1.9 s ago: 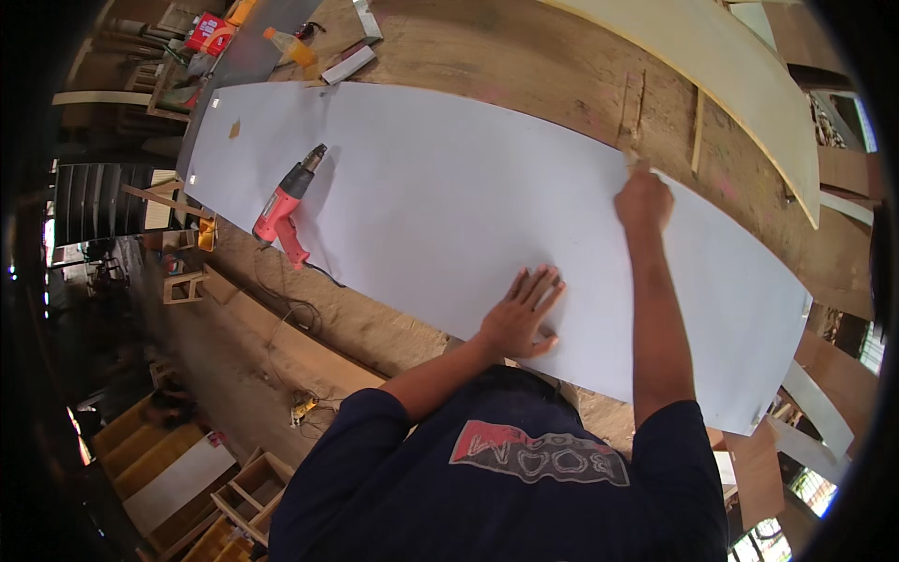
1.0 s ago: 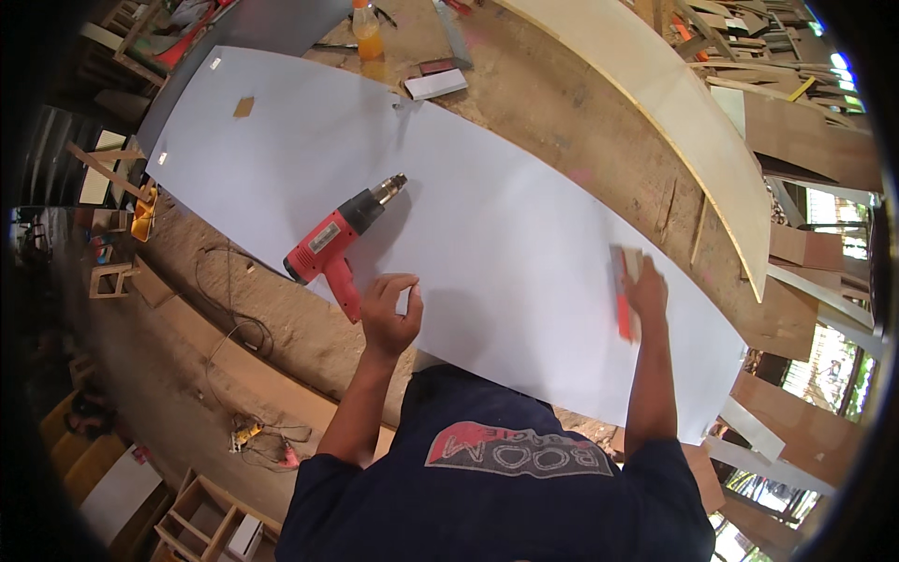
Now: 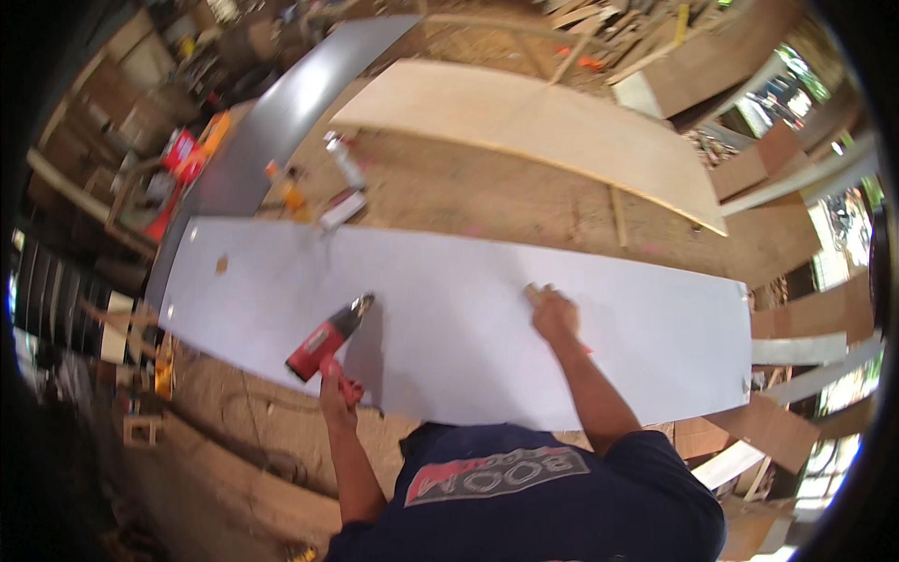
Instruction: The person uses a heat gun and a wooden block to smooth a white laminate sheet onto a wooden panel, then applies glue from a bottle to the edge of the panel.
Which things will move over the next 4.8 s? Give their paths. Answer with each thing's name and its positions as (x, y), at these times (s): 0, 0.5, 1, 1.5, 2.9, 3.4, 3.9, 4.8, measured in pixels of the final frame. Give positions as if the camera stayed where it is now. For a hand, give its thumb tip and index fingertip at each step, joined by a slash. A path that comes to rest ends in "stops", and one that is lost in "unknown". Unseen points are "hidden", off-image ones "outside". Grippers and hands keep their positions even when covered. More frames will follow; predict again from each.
red heat gun: (327, 343) (341, 339) (341, 322) (341, 334) (359, 363) (364, 362) (356, 366) (351, 363)
wooden block with orange face: (555, 316) (545, 317) (559, 327) (550, 343) (541, 340) stops
left hand: (330, 366)/(335, 362) (373, 377)/(354, 359) (355, 346)/(354, 348) (353, 356)/(347, 358) (368, 392)/(359, 378) (374, 388)/(363, 372) (367, 399)/(356, 383) (363, 399)/(352, 385)
right hand: (539, 305)/(541, 293) (532, 305)/(535, 297) (546, 313)/(550, 297) (534, 334)/(537, 318) (528, 321)/(533, 314) (514, 312)/(526, 311) stops

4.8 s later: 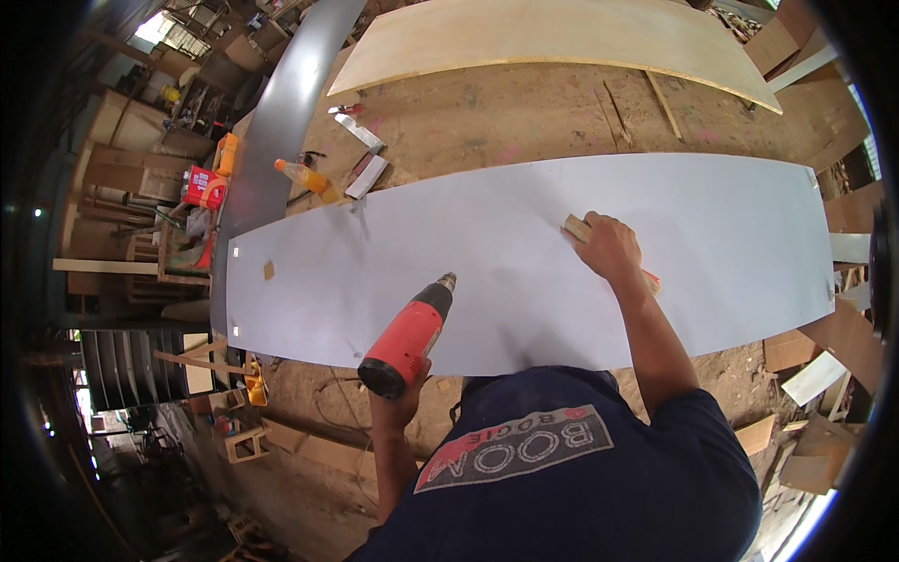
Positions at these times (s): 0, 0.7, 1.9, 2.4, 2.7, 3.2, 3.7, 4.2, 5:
red heat gun: (409, 336) (390, 346) (384, 361) (405, 345) (407, 333) (412, 341) (404, 343) (390, 346) (364, 346)
wooden block with orange face: (611, 254) (605, 251) (610, 245) (608, 247) (605, 247) (588, 243) (600, 252) (587, 296) (555, 360)
left hand: (428, 371)/(414, 358) (406, 381)/(396, 374) (404, 392)/(395, 389) (419, 373)/(407, 366) (423, 358)/(412, 352) (430, 368)/(418, 360) (424, 371)/(411, 363) (404, 369)/(394, 354) (378, 375)/(368, 354)
right hand: (576, 236)/(590, 233) (581, 220)/(596, 205) (459, 269)/(456, 271) (573, 249)/(604, 194) (589, 237)/(633, 191) (584, 237)/(585, 219) (584, 247)/(582, 240) (561, 292)/(562, 281) (530, 358)/(531, 343)

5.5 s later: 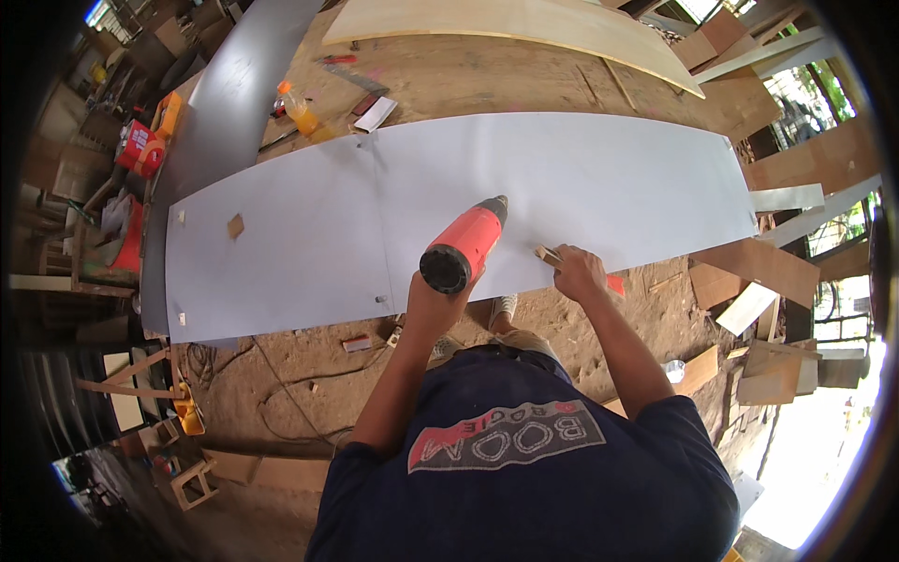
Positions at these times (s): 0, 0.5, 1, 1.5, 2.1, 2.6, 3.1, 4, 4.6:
red heat gun: (466, 243) (468, 227) (470, 225) (468, 219) (471, 219) (455, 221) (437, 224) (433, 220) (433, 215)
left hand: (482, 274)/(465, 252) (484, 254)/(467, 241) (486, 250)/(471, 237) (485, 242)/(469, 235) (490, 244)/(475, 234) (476, 245)/(458, 236) (457, 245)/(438, 234) (452, 242)/(431, 231) (456, 237)/(435, 226)

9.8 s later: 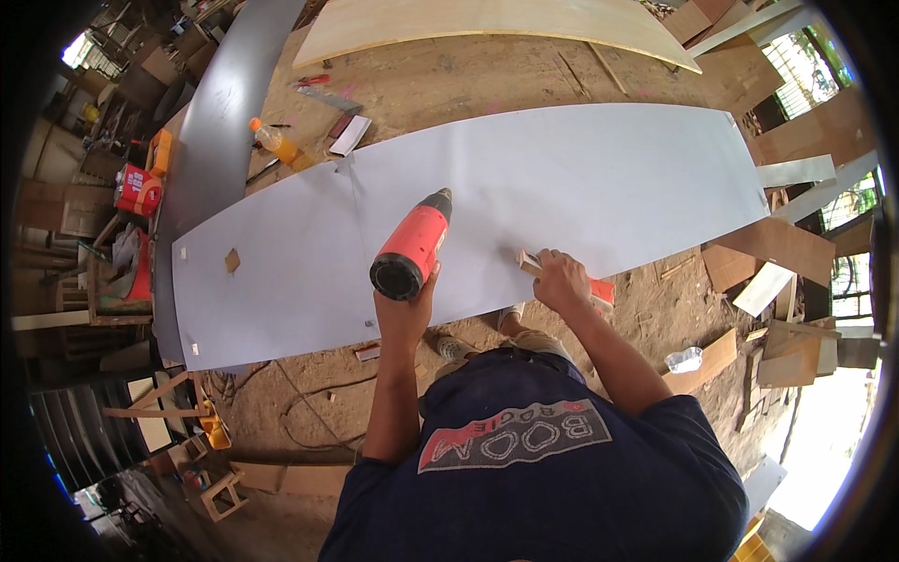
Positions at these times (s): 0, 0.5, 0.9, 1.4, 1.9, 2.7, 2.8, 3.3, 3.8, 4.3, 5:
red heat gun: (413, 244) (410, 245) (373, 243) (343, 267) (318, 274) (311, 304) stops
wooden block with orange face: (566, 278) (559, 254) (526, 214) (474, 137) (501, 210) (513, 201) (518, 198) (474, 136) (467, 126) (502, 146) (478, 177)
left hand: (436, 266)/(417, 255) (429, 270)/(412, 261) (399, 270)/(395, 274) (375, 288)/(380, 297) (340, 289)/(349, 288) (330, 312)/(358, 326) (335, 308)/(368, 330) (345, 316)/(371, 334) (359, 357)/(367, 357) (490, 197)/(472, 176) (469, 205)/(458, 196)
right hand: (543, 278)/(543, 259) (535, 259)/(533, 244) (505, 219)/(498, 210) (455, 142)/(452, 136) (480, 214)/(474, 206) (491, 201)/(486, 192) (499, 202)/(494, 192) (459, 143)/(453, 139) (450, 135)/(441, 134) (481, 178)/(473, 177) (491, 158)/(484, 154)

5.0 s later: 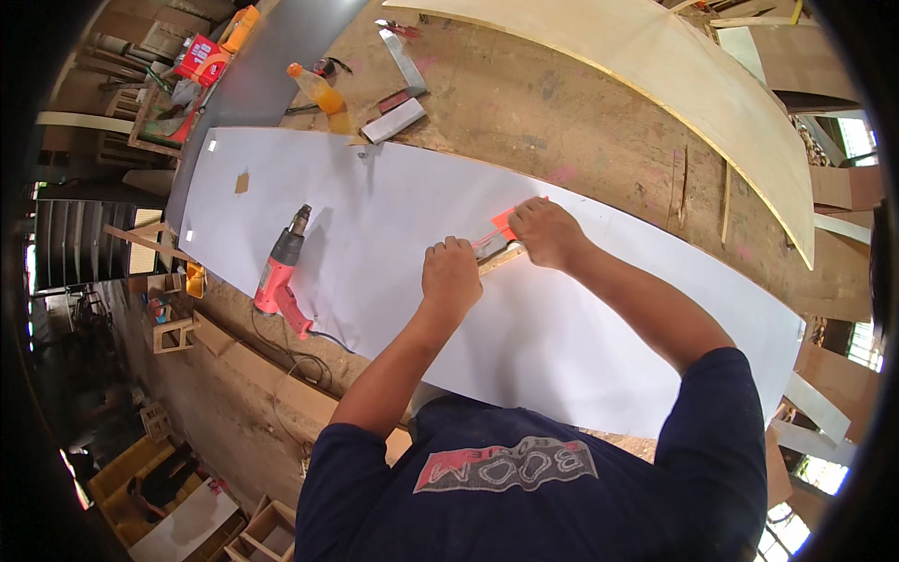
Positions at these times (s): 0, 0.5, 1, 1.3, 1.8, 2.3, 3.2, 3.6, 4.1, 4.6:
wooden block with orange face: (494, 244) (462, 177) (482, 230) (464, 180) (483, 221) (483, 234) (473, 230) (454, 202) (473, 266) (439, 197)
left hand: (466, 268)/(461, 252) (450, 195)/(447, 185) (473, 247)/(470, 239) (454, 196)/(450, 186) (477, 241)/(471, 228) (471, 238)/(464, 227) (468, 247)/(462, 239) (454, 225)/(446, 215) (473, 284)/(467, 267) (433, 214)/(426, 199)
right hand: (523, 231)/(517, 222) (487, 176)/(480, 172) (504, 227)/(500, 224) (483, 177)/(479, 172) (505, 214)/(500, 210) (498, 212)/(494, 209) (495, 227)/(490, 223) (475, 203)/(470, 199) (494, 259)/(492, 257) (455, 192)/(448, 186)

